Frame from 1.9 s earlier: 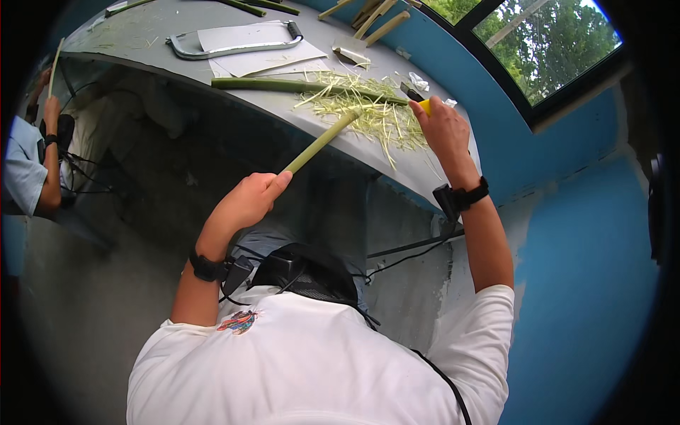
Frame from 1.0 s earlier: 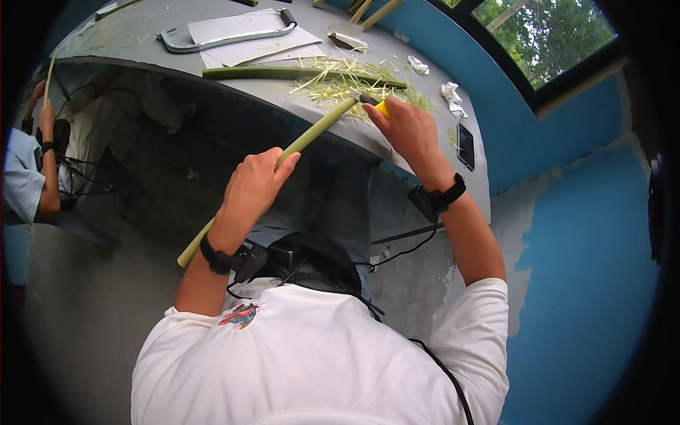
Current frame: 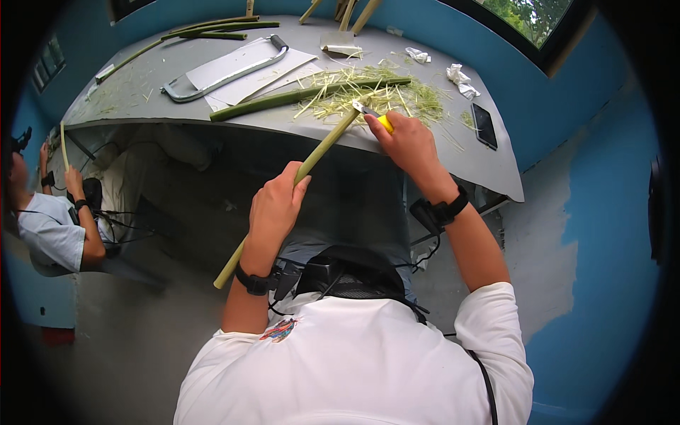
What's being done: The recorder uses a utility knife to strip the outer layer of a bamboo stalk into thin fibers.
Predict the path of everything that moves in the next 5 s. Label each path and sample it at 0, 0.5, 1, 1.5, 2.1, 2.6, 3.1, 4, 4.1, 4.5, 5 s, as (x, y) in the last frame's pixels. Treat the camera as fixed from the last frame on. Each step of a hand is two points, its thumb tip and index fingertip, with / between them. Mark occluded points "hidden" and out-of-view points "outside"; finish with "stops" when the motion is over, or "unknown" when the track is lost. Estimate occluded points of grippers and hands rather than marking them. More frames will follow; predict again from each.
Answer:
pale peeled bamboo stalk: (297, 178) (314, 173) (296, 181) (315, 161) (334, 159) (328, 171) (279, 171) (332, 152) (332, 153) (327, 162) (323, 164)
yellow utility knife: (385, 122) (390, 120) (402, 120) stops
left hand: (309, 178)/(298, 178) (316, 171)/(306, 196) (297, 178)/(295, 205) (315, 155)/(312, 178) (338, 155)/(323, 177) (333, 161)/(320, 185) (280, 162)/(271, 195) (334, 148)/(317, 167) (336, 148)/(318, 167) (335, 151)/(316, 176) (329, 152)/(310, 180)
right hand: (368, 120)/(390, 133) (378, 117)/(399, 131) (390, 117)/(408, 130) (392, 115)/(410, 131) (391, 116)/(411, 135) (386, 119)/(407, 134) (393, 114)/(411, 130) (390, 114)/(406, 133) (389, 112)/(407, 132) (388, 115)/(407, 133) (386, 118)/(406, 132)

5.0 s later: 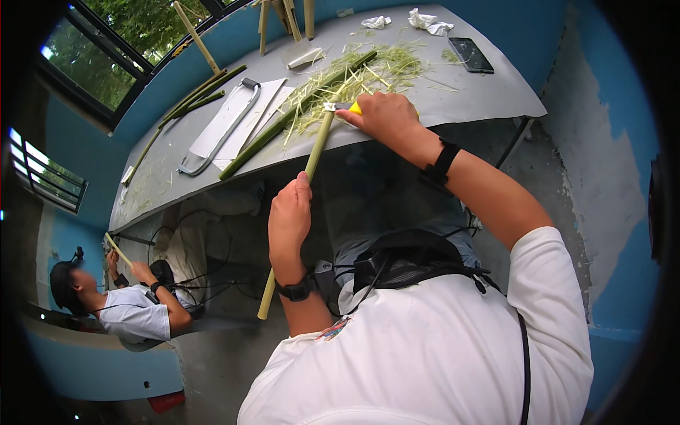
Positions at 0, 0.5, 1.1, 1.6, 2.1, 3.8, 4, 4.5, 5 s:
pale peeled bamboo stalk: (305, 185) (277, 196) (295, 182) (295, 182) (299, 179) (287, 203) (286, 191) (295, 169) (292, 194)
yellow utility knife: (356, 107) (359, 107) (346, 94) (336, 93) (359, 78) (331, 119) stops
left hand: (301, 175)/(304, 201) (279, 181)/(278, 212) (296, 171)/(295, 194) (298, 171)/(293, 196) (294, 170)/(300, 194) (282, 189)/(296, 215) (281, 178)/(292, 202) (292, 157)/(300, 177) (285, 184)/(299, 206)
right hand: (339, 115)/(370, 114) (345, 118)/(374, 115) (337, 108)/(354, 99) (334, 104)/(341, 100) (346, 85)/(364, 84) (316, 129)/(345, 122) stops

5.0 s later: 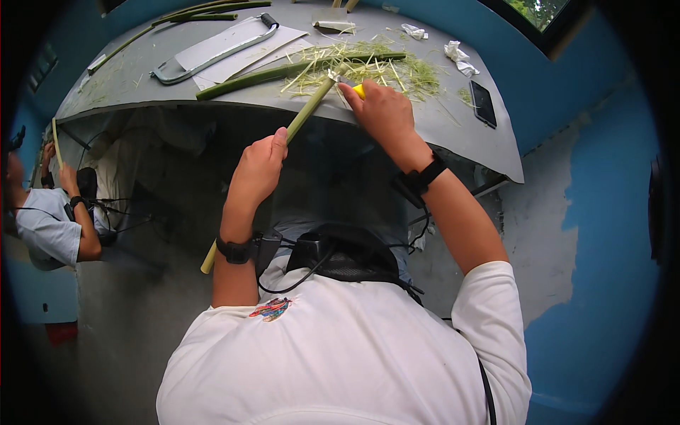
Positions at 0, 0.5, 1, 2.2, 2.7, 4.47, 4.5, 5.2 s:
pale peeled bamboo stalk: (282, 143) (273, 148) (287, 131) (252, 177) (251, 172) (274, 124) (276, 122) (350, 80)
yellow utility knife: (359, 90) (357, 92) (350, 98) (347, 97) (360, 70) (404, 76) (408, 77) (459, 101)
left hand: (282, 129)/(280, 159) (280, 126)/(279, 159) (288, 110)/(290, 141) (268, 148)/(260, 174) (267, 147)/(260, 172) (304, 113)/(283, 130) (308, 110)/(286, 124) (284, 68)/(274, 62)
right hand: (341, 89)/(369, 100) (338, 91)/(367, 103) (330, 100)/(362, 108) (329, 101)/(359, 106) (332, 79)/(367, 82) (383, 59)/(382, 73) (391, 56)/(387, 71) (458, 74)/(449, 83)

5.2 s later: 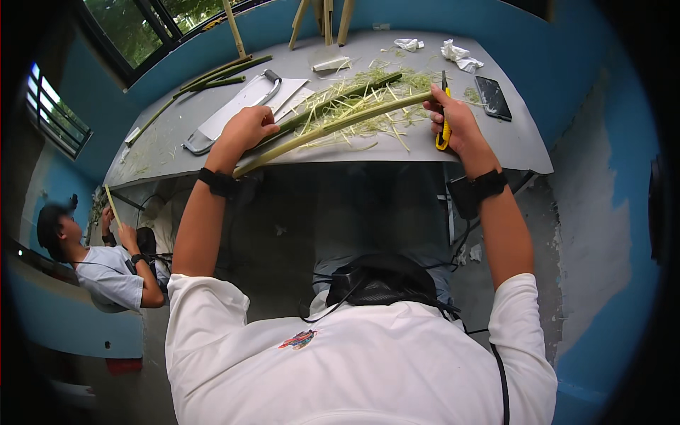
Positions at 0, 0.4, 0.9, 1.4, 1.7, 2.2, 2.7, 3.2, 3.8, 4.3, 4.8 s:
pale peeled bamboo stalk: (335, 126) (348, 109) (324, 112) (287, 163) (282, 171) (275, 182) (275, 182) (271, 182) (274, 184) (269, 201) (268, 222)
yellow utility knife: (444, 112) (452, 107) (442, 96) (391, 99) (349, 100) (324, 132) (330, 133) (328, 135) (328, 134) (330, 133) (335, 130)
dark green bamboo stalk: (316, 109) (298, 97) (279, 110) stops
left hand: (278, 130)/(270, 126) (269, 125)/(262, 120) (311, 125)/(302, 123) (275, 168)/(276, 182) (277, 178)/(281, 195) (270, 186)/(271, 203) (272, 186)/(267, 205) (269, 183)/(266, 195) (275, 185)/(272, 204) (270, 204)/(265, 225) (264, 225)/(263, 247)
right hand: (433, 84)/(429, 96) (443, 82)/(437, 91) (433, 66)/(428, 80) (380, 90)/(383, 93) (335, 104)/(358, 105) (307, 138)/(338, 139) (310, 137)/(342, 142) (308, 140)/(341, 145) (309, 140)/(342, 143) (313, 139)/(345, 142) (319, 137)/(351, 139)

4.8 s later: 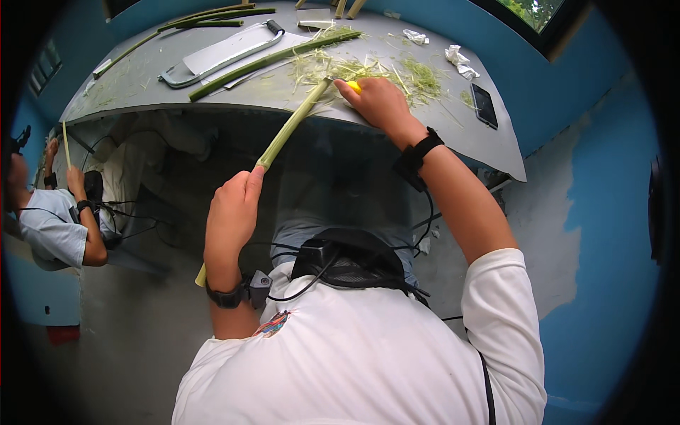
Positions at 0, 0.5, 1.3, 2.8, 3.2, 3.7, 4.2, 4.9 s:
pale peeled bamboo stalk: (261, 166) (259, 152) (286, 126) (278, 142) (277, 149) (267, 163) stops
yellow utility knife: (353, 86) (357, 86) (356, 87) (361, 84) (362, 84) (363, 84) (366, 83) (378, 51)
left hand: (258, 168)/(248, 197) (256, 155)/(251, 182) (285, 128)/(276, 152) (278, 145)/(265, 170) (279, 149)/(263, 174) (265, 167)/(257, 192) (266, 163)/(254, 189) (265, 161)/(255, 189)
right hand: (337, 87)/(363, 100) (341, 83)/(365, 97) (338, 85)/(361, 97) (344, 83)/(368, 99) (346, 81)/(369, 98) (347, 82)/(368, 96) (352, 83)/(374, 94) (360, 63)/(383, 65)

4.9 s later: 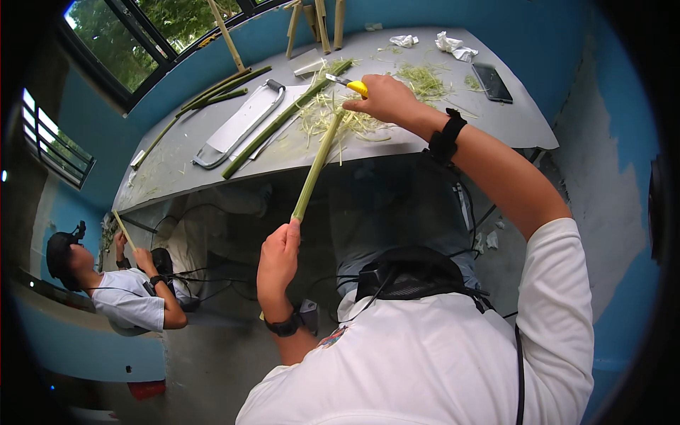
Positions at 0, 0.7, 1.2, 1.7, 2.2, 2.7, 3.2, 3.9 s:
yellow utility knife: (357, 87) (331, 94) (361, 76) (375, 64) (392, 68) (361, 104) (329, 143) (327, 143)
right hand: (345, 107)/(368, 97) (323, 111)/(339, 114) (359, 94)/(370, 86) (355, 81)/(391, 75) (354, 42)/(384, 74) (346, 96)/(348, 106) (315, 153)/(347, 147) (312, 153)/(345, 145)

